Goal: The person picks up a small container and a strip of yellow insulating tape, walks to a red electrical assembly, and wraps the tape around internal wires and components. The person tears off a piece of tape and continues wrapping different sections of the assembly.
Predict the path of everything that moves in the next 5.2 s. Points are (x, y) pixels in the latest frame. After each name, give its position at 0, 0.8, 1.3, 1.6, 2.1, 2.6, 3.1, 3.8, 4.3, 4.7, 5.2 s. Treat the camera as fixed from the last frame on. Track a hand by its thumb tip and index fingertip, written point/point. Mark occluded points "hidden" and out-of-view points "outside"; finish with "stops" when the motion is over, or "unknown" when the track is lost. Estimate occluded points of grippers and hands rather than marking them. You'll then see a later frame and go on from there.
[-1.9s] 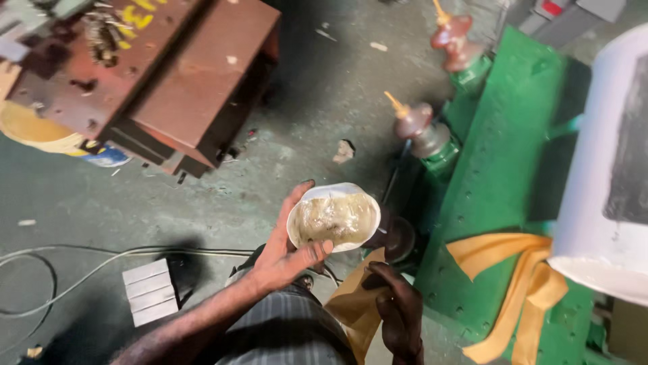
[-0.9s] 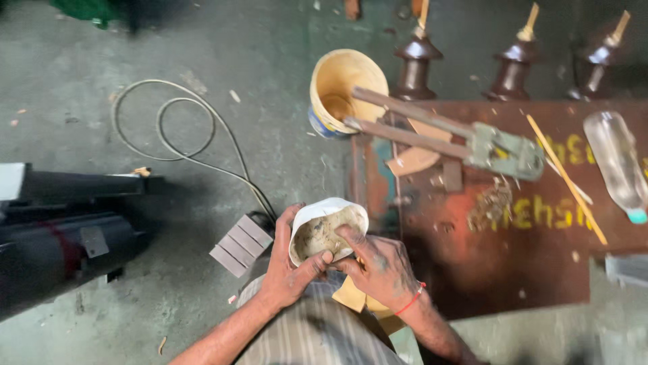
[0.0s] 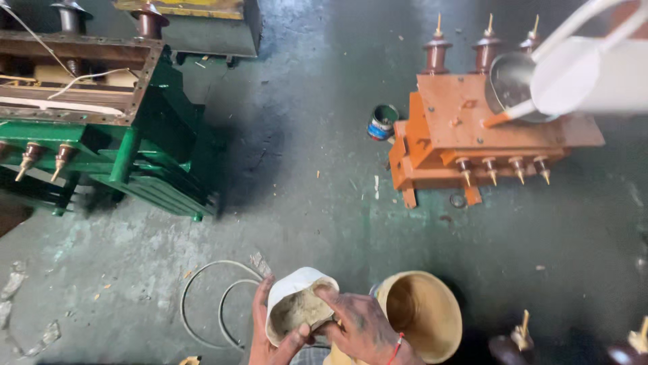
small white plastic container of paste: (301, 306) (239, 77) outside outside outside outside outside outside outside outside outside
yellow insulating tape strip: (339, 357) (276, 68) outside outside outside outside outside outside outside outside outside
left hand: (301, 330)/(275, 283) (252, 67)/(259, 58) outside outside outside outside outside outside outside outside outside
right hand: (330, 327)/(324, 292) (273, 107)/(274, 109) outside outside outside outside outside outside outside outside outside

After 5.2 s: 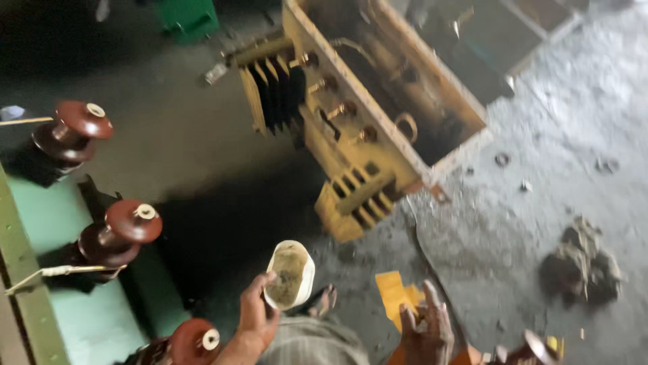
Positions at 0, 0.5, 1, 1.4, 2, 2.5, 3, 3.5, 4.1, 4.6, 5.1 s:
small white plastic container of paste: (289, 275) (254, 216) (167, 101) (145, 76) (159, 10) outside outside outside outside outside outside
yellow insulating tape strip: (397, 297) (342, 235) (240, 105) (181, 38) outside outside outside outside outside outside outside
left hand: (268, 273)/(278, 269) (235, 220)/(244, 213) (152, 105)/(163, 103) (129, 84)/(133, 83) (142, 7)/(151, 13) outside outside outside outside outside outside
right hand: (405, 307)/(428, 281) (349, 221)/(359, 196) (246, 105)/(255, 84) (191, 43)/(190, 23) outside outside outside outside outside outside outside

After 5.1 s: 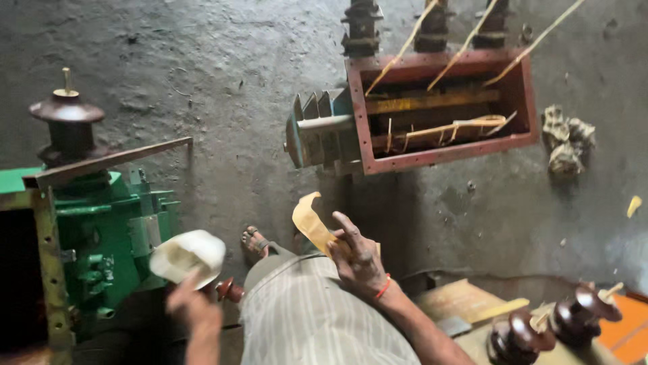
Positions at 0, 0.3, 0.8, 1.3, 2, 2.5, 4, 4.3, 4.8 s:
small white plastic container of paste: (188, 258) (279, 188) (304, 152) (304, 146) stops
yellow insulating tape strip: (314, 225) (340, 224) (396, 207) (399, 228) (369, 196) (357, 197) (421, 161) (430, 153) (462, 120)
left hand: (193, 274)/(190, 264) (274, 197)/(268, 185) (296, 149)/(292, 138) (302, 136)/(290, 124) (350, 167)/(350, 157) (307, 156)/(305, 152) (387, 163)/(378, 172) (404, 159)/(398, 169) (368, 140)/(366, 144)
right hand: (331, 243)/(339, 212) (370, 251)/(383, 223) (441, 257)/(465, 238) (418, 268)/(443, 249) (395, 223)/(412, 193) (440, 243)/(435, 222) (463, 145)/(469, 132) (464, 130)/(465, 117) (496, 107)/(500, 99)

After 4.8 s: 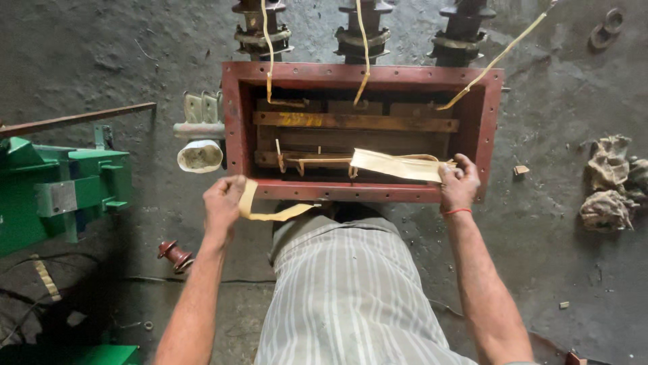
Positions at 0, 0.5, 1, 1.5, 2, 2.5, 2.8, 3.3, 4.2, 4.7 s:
yellow insulating tape strip: (398, 166) (414, 188) (359, 205) (340, 236) (304, 277) (294, 280) (294, 278) (294, 278) (317, 283) (390, 329)
yellow insulating tape piece: (265, 213) (307, 156) (321, 176) stops
left hand: (242, 178)/(246, 180) (324, 99)/(322, 81) (334, 192)/(327, 172) (308, 228)/(308, 230) (269, 264)/(279, 262) (258, 269)/(263, 271) (258, 269)/(263, 271) (261, 267)/(265, 272) (295, 269)/(294, 257) (306, 261)/(300, 246)
right hand: (442, 161)/(455, 150) (456, 194)/(475, 181) (402, 201)/(416, 181) (379, 240)/(387, 221) (340, 288)/(341, 274) (331, 293)/(331, 277) (332, 290)/(334, 269) (329, 283)/(348, 262) (337, 293)/(352, 284) (416, 328)/(433, 315)

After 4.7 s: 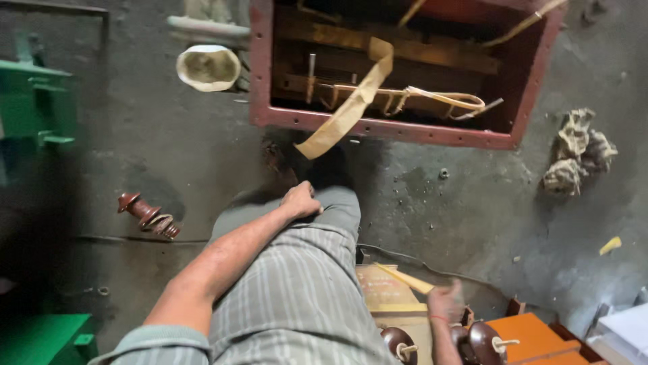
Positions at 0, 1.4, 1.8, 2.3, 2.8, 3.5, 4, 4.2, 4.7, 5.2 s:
small white plastic container of paste: (208, 68) (208, 68) (208, 68) (208, 68) (198, 79) (204, 71) (200, 72) (200, 75) (220, 59) (193, 61)
yellow insulating tape strip: (407, 279) (304, 161) (210, 256) (176, 216) (173, 221) (172, 203) (177, 198) (173, 195) (167, 196) (175, 194)
left hand: (323, 210)/(312, 194) (263, 166)/(261, 145) (269, 190)/(268, 188) (170, 223)/(173, 223) (167, 229)/(170, 228) (164, 209)/(167, 208) (170, 205)/(173, 203) (166, 202)/(169, 199) (160, 203)/(163, 202) (169, 202)/(171, 201)
right hand: (436, 276)/(452, 263) (350, 133)/(346, 87) (289, 172)/(253, 141) (215, 91)/(187, 70) (208, 98)/(187, 78) (224, 92)/(201, 53) (221, 86)/(201, 72) (225, 89)/(210, 85) (218, 41)/(211, 35) (211, 88)/(186, 43)

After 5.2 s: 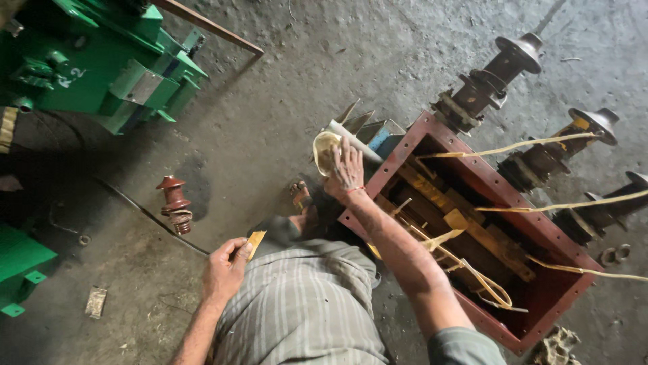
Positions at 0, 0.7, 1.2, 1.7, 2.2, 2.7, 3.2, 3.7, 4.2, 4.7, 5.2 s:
small white plastic container of paste: (327, 152) (326, 156) (328, 162) (328, 160) (329, 160) (330, 161) (330, 162) (328, 177) stops
yellow insulating tape strip: (255, 241) (255, 244) (259, 246) (259, 249) (264, 245) (257, 245) (262, 241) (289, 221) (309, 243) (311, 255) (318, 258)
left hand: (249, 247)/(247, 244) (249, 249)/(246, 245) (253, 252)/(251, 248) (252, 254)/(250, 249) (257, 249)/(255, 245) (251, 249)/(251, 247) (258, 245)/(256, 241) (286, 222)/(291, 213) (309, 234)/(327, 225) (309, 243)/(330, 235) (318, 242)/(337, 240)
right hand: (327, 176)/(333, 142) (325, 186)/(335, 145) (330, 182)/(334, 147) (338, 178)/(331, 157) (336, 184)/(336, 147) (336, 181)/(332, 153) (333, 182)/(339, 150) (355, 212)/(354, 193) (324, 234)/(318, 225) (326, 246)/(323, 242) (332, 244)/(333, 241)

